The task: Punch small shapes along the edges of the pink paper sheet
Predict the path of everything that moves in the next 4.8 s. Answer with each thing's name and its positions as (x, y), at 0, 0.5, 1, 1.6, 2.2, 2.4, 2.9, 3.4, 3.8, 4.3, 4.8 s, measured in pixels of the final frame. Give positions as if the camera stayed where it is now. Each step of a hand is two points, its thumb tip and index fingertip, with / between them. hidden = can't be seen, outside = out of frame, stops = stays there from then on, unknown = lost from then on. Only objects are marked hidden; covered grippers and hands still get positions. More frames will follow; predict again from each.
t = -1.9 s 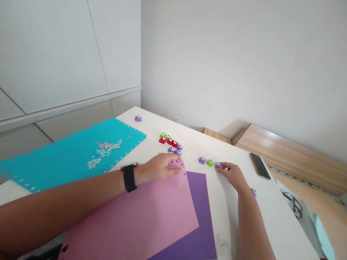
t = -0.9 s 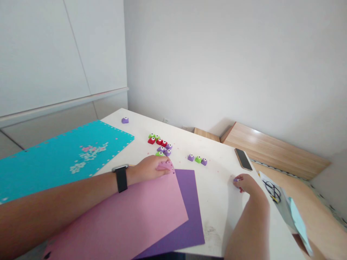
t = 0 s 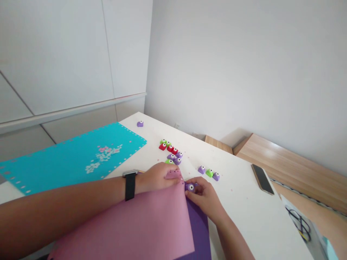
pink paper sheet: (136, 225) (134, 228) (132, 219) (132, 217) stops
left hand: (180, 181)/(177, 179) (182, 183)/(184, 177) (185, 184)/(189, 173) (184, 183)/(188, 173) (184, 183)/(188, 175) (185, 183)/(188, 175) (186, 183)/(189, 175) (188, 182)/(191, 173) stops

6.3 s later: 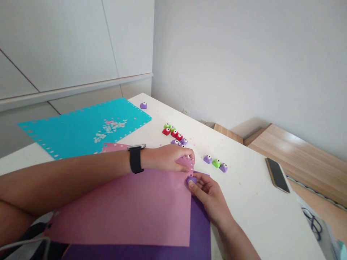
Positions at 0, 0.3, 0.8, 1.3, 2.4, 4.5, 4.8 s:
pink paper sheet: (131, 198) (131, 197) (125, 195) (124, 195) (148, 197) (146, 202) (144, 203)
purple craft punch: (191, 181) (196, 178) (240, 165) (232, 167) hidden hidden hidden
bunch of colorful craft punches: (176, 135) (176, 135) (176, 135) (176, 135) (184, 147) (238, 178) (248, 187)
purple craft punch: hidden hidden hidden hidden hidden (232, 173) (237, 165)
left hand: (190, 171)/(193, 164) (189, 170)/(192, 163) (184, 175)/(192, 163) (164, 168)/(175, 161) (171, 156)/(182, 128) (125, 173)/(136, 154) (125, 166)/(134, 154)
right hand: (191, 183)/(188, 176) (200, 178)/(195, 173) (238, 165)/(239, 163) (232, 169)/(234, 166) (187, 159)/(197, 143) (231, 174)/(232, 170) (234, 168)/(235, 167)

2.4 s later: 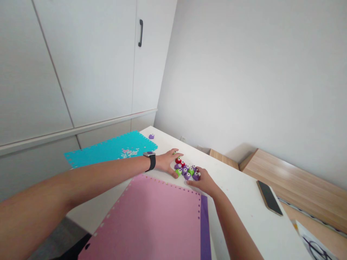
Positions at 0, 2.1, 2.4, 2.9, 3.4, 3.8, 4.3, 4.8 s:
pink paper sheet: (155, 220) (153, 225) (152, 225) (151, 221) (151, 221) (151, 220) (150, 211) (153, 211)
bunch of colorful craft punches: (186, 170) (233, 198) (240, 203) stops
purple craft punch: hidden (228, 194) (229, 184) (210, 179) (203, 190) (207, 191) (208, 194) (203, 197)
left hand: (175, 179)/(183, 154) (141, 192)/(148, 177) (141, 186)/(147, 177) (169, 193)/(178, 174) (203, 198)/(206, 190) (194, 203)/(194, 183) (192, 185)/(193, 182) (194, 183)/(195, 184)
right hand: (189, 182)/(196, 167) (227, 196)/(228, 191) (227, 187)/(228, 187) (213, 180)/(210, 181) (207, 191)/(203, 187) (211, 191)/(208, 185) (208, 199)/(206, 193) (203, 199)/(200, 194)

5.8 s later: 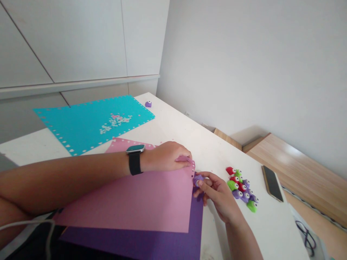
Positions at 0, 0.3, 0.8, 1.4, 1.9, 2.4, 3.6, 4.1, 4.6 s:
purple craft punch: (198, 181) (197, 181) (193, 183) (194, 181) (194, 181) (194, 180) (209, 171) (207, 153) (185, 137)
right hand: (199, 182)/(195, 176) (196, 186)/(195, 179) (192, 188)/(192, 183) (192, 187)/(192, 177) (193, 187)/(192, 178) (191, 186)/(189, 177) (210, 174)/(208, 166) (204, 152)/(205, 151) (182, 137)/(184, 135)

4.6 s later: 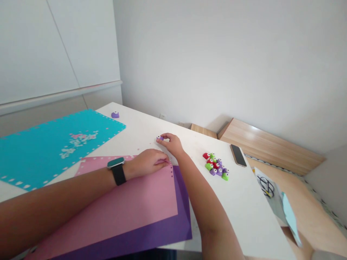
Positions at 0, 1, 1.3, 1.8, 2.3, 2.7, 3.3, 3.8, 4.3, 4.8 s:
red craft punch: (207, 156) (207, 156) (207, 156) (204, 150) (181, 160) (182, 164) (178, 173) (177, 172) stops
left hand: (168, 163)/(168, 165) (168, 164)/(170, 166) (169, 164)/(170, 166) (169, 165)/(170, 164) (168, 161)/(171, 159) (167, 164)/(171, 160) (167, 160)/(169, 159) stops
right hand: (158, 140)/(160, 137) (203, 150)/(201, 145) (205, 150)/(205, 148) (204, 153)/(206, 152) (184, 160)/(182, 155) (183, 168)/(181, 163) (175, 178)/(180, 172) (171, 178)/(177, 172) (175, 174)/(175, 170) (175, 180)/(175, 171)

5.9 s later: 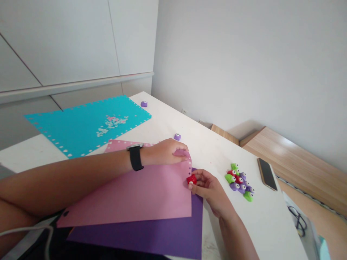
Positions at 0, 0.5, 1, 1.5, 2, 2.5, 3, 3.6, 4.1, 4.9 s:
red craft punch: (191, 180) (191, 179) (191, 179) (190, 178) (190, 178) (195, 174) (201, 153) (185, 141) stops
black smartphone: (267, 174) (267, 174) (267, 174) (267, 174) (267, 174) (267, 174) (267, 174) (267, 174) (266, 169) (269, 166)
left hand: (187, 159)/(188, 159) (187, 158)/(188, 158) (187, 158)/(188, 158) (187, 159)/(189, 159) (187, 158)/(189, 158) (187, 158)/(187, 157) (185, 166)/(185, 166) (183, 167)/(183, 170) stops
right hand: (190, 186)/(192, 176) (190, 186)/(190, 175) (189, 186)/(191, 175) (188, 184)/(188, 178) (186, 182)/(186, 178) (199, 175)/(196, 169) (201, 152)/(201, 152) (252, 147)/(258, 145) (263, 171)/(273, 173) (258, 167)/(258, 165)

